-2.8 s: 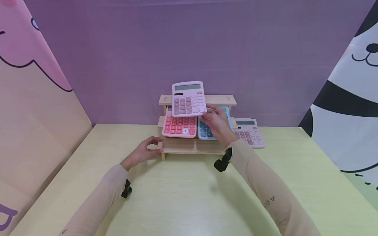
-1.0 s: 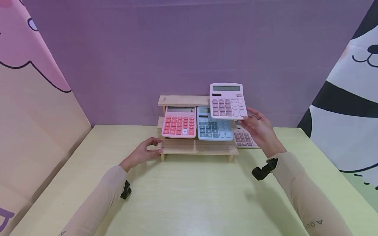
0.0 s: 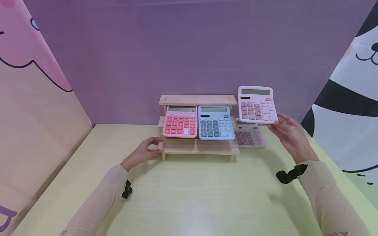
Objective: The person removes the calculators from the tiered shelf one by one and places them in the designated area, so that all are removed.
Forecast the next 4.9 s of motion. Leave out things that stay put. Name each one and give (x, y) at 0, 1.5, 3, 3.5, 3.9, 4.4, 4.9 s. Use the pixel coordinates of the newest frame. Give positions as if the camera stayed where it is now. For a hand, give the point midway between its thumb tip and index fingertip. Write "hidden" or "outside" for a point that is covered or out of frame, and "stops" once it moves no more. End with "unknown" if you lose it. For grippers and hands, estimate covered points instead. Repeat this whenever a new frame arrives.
pale pink calculator: (258, 104) (273, 123) hidden (283, 136) (283, 136) (282, 136) hidden
right hand: (278, 116) (292, 133) unknown

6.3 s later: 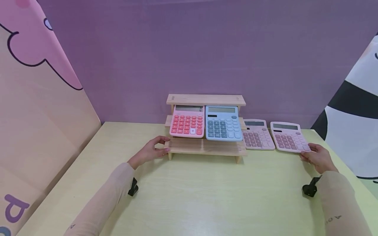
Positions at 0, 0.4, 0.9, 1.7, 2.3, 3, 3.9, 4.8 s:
right hand: (307, 147) (307, 148) (308, 149) (307, 147) (309, 146) (302, 142) (288, 143) (270, 144)

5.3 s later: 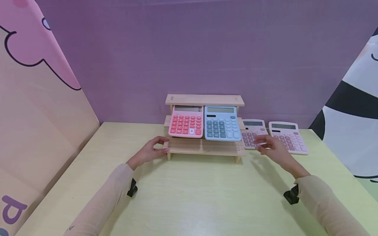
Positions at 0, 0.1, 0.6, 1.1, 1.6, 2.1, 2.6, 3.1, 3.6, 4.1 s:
right hand: (260, 142) (258, 141) (248, 139) (245, 136) stops

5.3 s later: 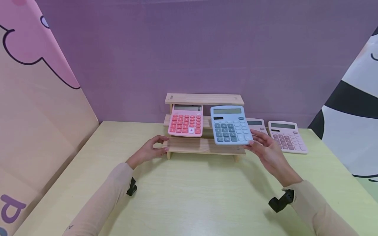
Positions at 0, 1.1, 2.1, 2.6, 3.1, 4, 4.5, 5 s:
light blue calculator: (231, 125) (248, 131) (267, 135) (269, 140) (267, 147) (265, 155) stops
right hand: (253, 134) (271, 141) (290, 147) (293, 152) (291, 159) (289, 165) stops

